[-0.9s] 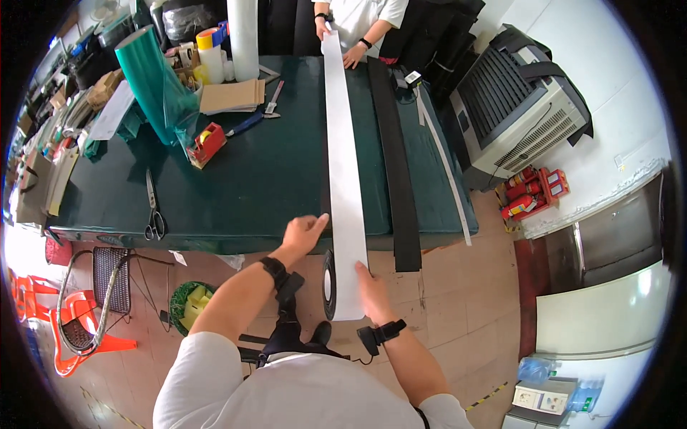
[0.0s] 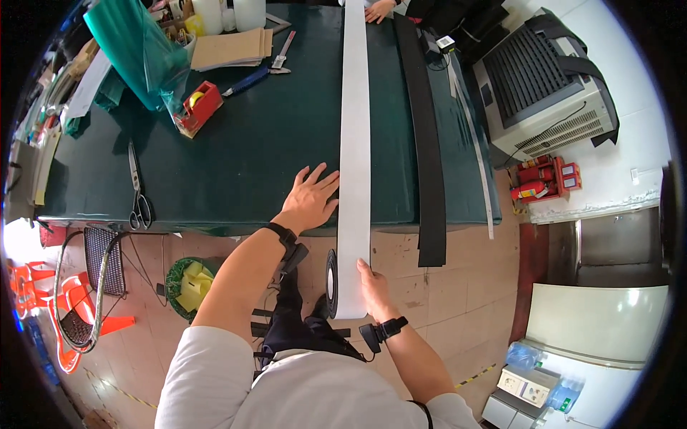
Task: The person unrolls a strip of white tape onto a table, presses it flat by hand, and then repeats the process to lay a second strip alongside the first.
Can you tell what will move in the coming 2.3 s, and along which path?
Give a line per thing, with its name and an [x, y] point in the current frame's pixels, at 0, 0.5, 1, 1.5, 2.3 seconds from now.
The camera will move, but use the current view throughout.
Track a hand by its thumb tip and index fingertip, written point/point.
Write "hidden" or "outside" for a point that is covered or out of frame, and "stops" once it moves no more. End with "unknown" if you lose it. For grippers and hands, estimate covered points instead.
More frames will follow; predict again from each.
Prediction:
left hand: [335, 200]/[341, 176] [334, 202]/[341, 178] [332, 202]/[339, 178] [331, 201]/[339, 176] [379, 212]/[375, 183]

